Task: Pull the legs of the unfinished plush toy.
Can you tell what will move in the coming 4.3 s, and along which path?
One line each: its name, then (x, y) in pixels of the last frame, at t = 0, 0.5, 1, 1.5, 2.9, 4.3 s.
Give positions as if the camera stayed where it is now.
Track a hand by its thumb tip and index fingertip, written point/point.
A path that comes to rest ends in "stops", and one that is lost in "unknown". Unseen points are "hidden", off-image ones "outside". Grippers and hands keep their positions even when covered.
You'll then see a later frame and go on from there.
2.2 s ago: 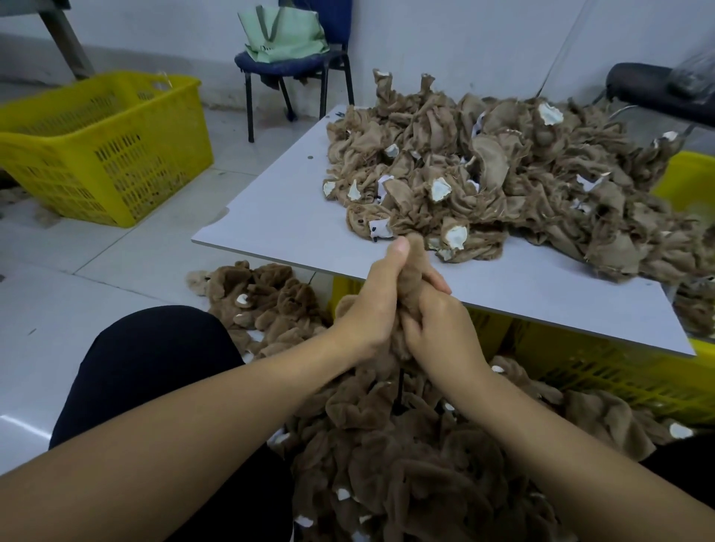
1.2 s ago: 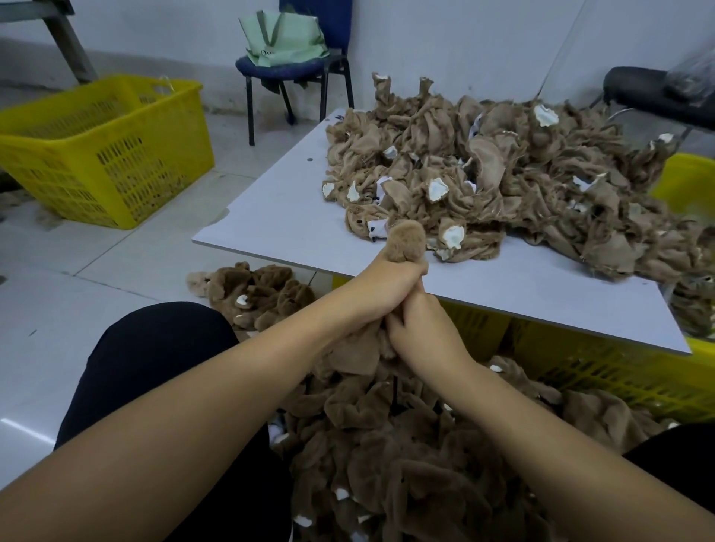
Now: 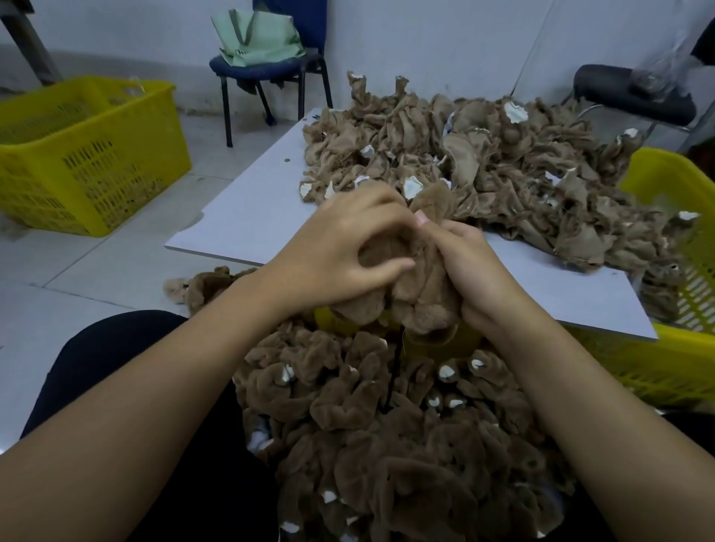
brown plush toy skin: (411, 274) (411, 279) (410, 269) (407, 280) (400, 284) (400, 237)
left hand: (413, 254)/(410, 217) (395, 238)/(412, 222) (403, 215)/(407, 218) (406, 225)/(407, 224) (402, 245)/(391, 255) (382, 222)/(389, 231)
right hand: (415, 212)/(397, 234) (408, 217)/(384, 239) (422, 206)/(413, 223) (418, 245)/(415, 249) (414, 244)/(419, 272) (435, 231)/(429, 226)

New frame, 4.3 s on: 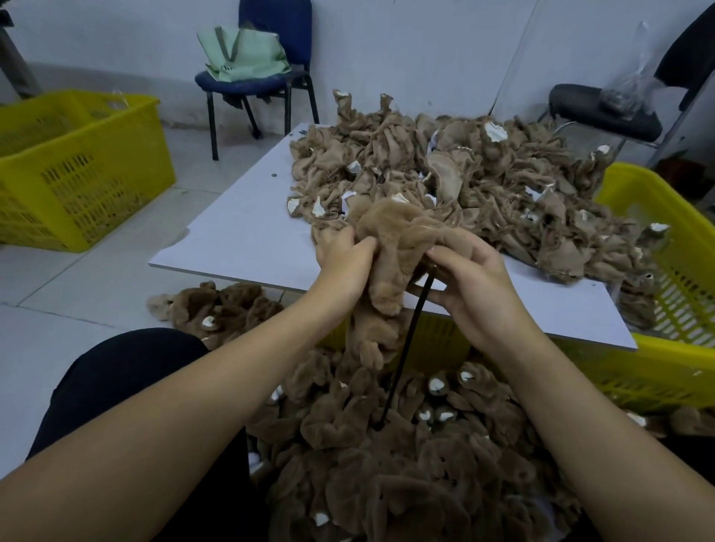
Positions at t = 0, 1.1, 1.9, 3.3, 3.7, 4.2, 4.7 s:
brown plush toy skin: (388, 255) (418, 229) (416, 234) (401, 233) (405, 247) (439, 231) (424, 224)
left hand: (370, 239)/(377, 249) (393, 259)/(398, 243) (399, 263)/(398, 245) (414, 251)/(387, 187) (382, 270)/(391, 250) (433, 253)/(417, 216) (389, 262)/(392, 265)
right hand: (422, 249)/(417, 244) (430, 245)/(426, 233) (409, 262)/(433, 259) (432, 243)/(432, 238) (444, 261)/(417, 258) (437, 250)/(433, 235) (433, 220)/(412, 227)

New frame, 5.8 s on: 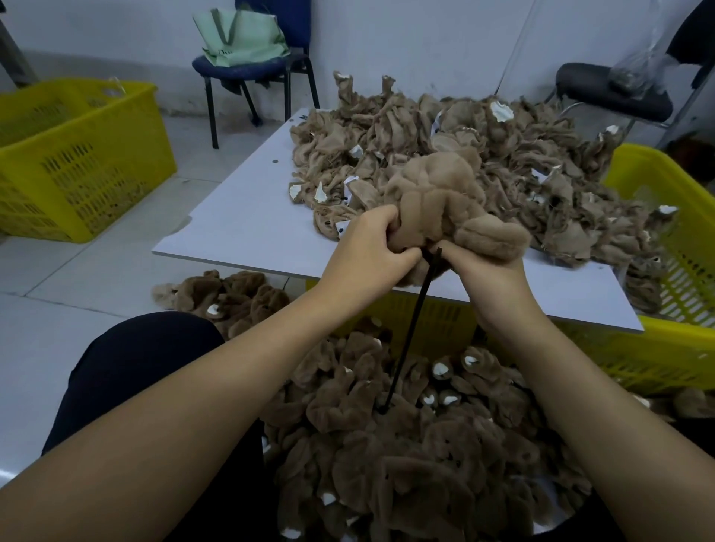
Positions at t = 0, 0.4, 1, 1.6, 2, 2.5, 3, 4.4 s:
brown plush toy skin: (441, 209) (457, 196) (485, 225) (497, 227) (444, 262) (450, 262) (434, 290) (433, 285)
left hand: (416, 248)/(405, 244) (392, 245)/(396, 224) (429, 256)/(428, 266) (418, 282)/(422, 298) (401, 324)/(422, 304) (438, 282)/(416, 248) (429, 270)/(421, 267) (410, 256)/(424, 229)
right hand: (435, 244)/(437, 234) (443, 238)/(451, 247) (468, 267)/(464, 247) (481, 269)/(533, 239) unknown

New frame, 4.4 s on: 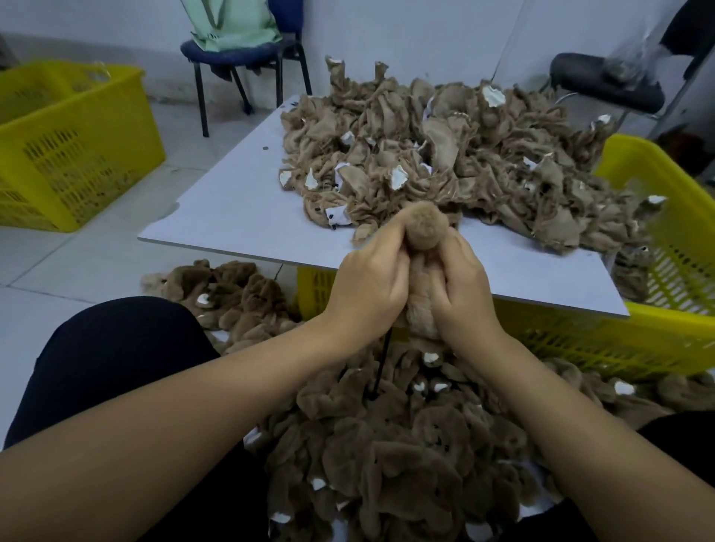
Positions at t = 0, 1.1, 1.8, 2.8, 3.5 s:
brown plush toy skin: (421, 268) (400, 282) (390, 290) (394, 295) (401, 281)
left hand: (398, 238)/(412, 211) (434, 222)/(421, 243) (429, 250)/(423, 250) (428, 236)/(419, 263) (416, 300)/(405, 292)
right hand: (430, 253)/(416, 240) (411, 262)/(397, 244) (408, 275)/(393, 272) (405, 289)/(399, 294) (416, 267)/(402, 257)

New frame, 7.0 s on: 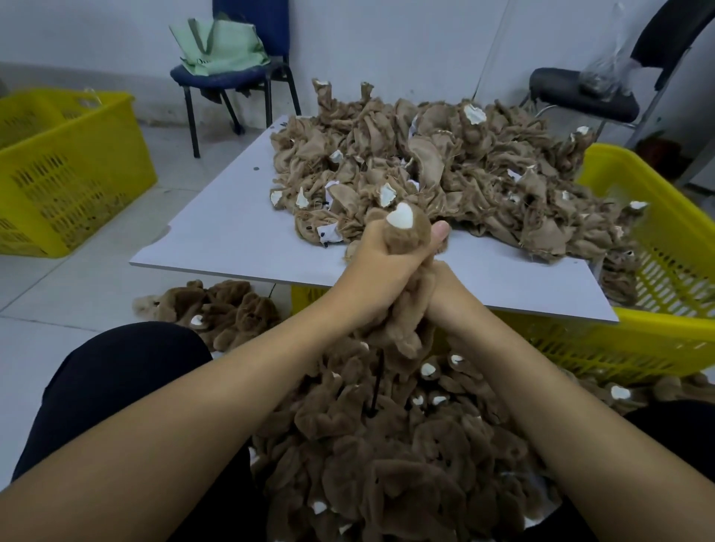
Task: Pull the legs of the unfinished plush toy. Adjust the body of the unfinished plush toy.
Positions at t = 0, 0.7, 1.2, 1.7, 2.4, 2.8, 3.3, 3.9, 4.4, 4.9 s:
brown plush toy skin: (404, 279) (324, 222) (329, 410) stops
inside-out brown plush toy skin: (408, 214) (408, 214) (408, 214) (392, 217) (377, 206) (393, 213) (414, 211) (371, 192) (388, 188) (345, 188)
left hand: (438, 225)/(421, 246) (293, 147)/(287, 160) (367, 196)/(372, 207) (370, 256)/(373, 238) (350, 233)/(371, 215) (364, 221)/(364, 208) (383, 238)/(393, 235) (342, 210)/(350, 176) (336, 194)/(335, 207) (374, 217)/(370, 213)
right hand: (393, 284)/(392, 278) (390, 248)/(387, 257) (409, 241)/(394, 228) (391, 238)/(385, 228) (398, 234)/(378, 234) (429, 199)/(397, 220) (417, 241)/(421, 217) (446, 189)/(421, 205) (405, 213)/(403, 203) (386, 206)/(390, 215)

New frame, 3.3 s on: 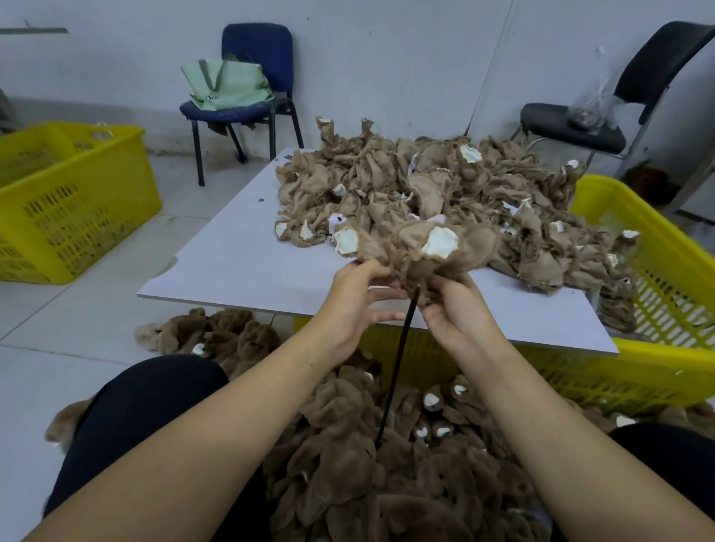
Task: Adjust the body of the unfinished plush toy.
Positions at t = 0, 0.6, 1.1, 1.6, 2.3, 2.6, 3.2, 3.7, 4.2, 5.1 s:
inside-out brown plush toy skin: (416, 248) (375, 232) (392, 229) (352, 230) (384, 244) (403, 229) (441, 217) (464, 206) (442, 247) (451, 212)
left hand: (387, 274)/(396, 271) (347, 247)/(355, 215) (341, 233)/(341, 245) (378, 256)/(375, 251) (383, 239)/(390, 245) (380, 249)/(402, 237) (415, 240)/(419, 209) (422, 255)/(421, 209) (408, 292)/(414, 257) (417, 234)/(428, 204)
right hand: (419, 276)/(422, 252) (446, 229)/(423, 243) (407, 251)/(406, 242) (390, 246)/(394, 253) (402, 251)/(389, 252) (396, 247)/(392, 248) (424, 234)/(426, 222) (435, 249)/(442, 228) (391, 276)/(403, 251) (435, 234)/(437, 218)

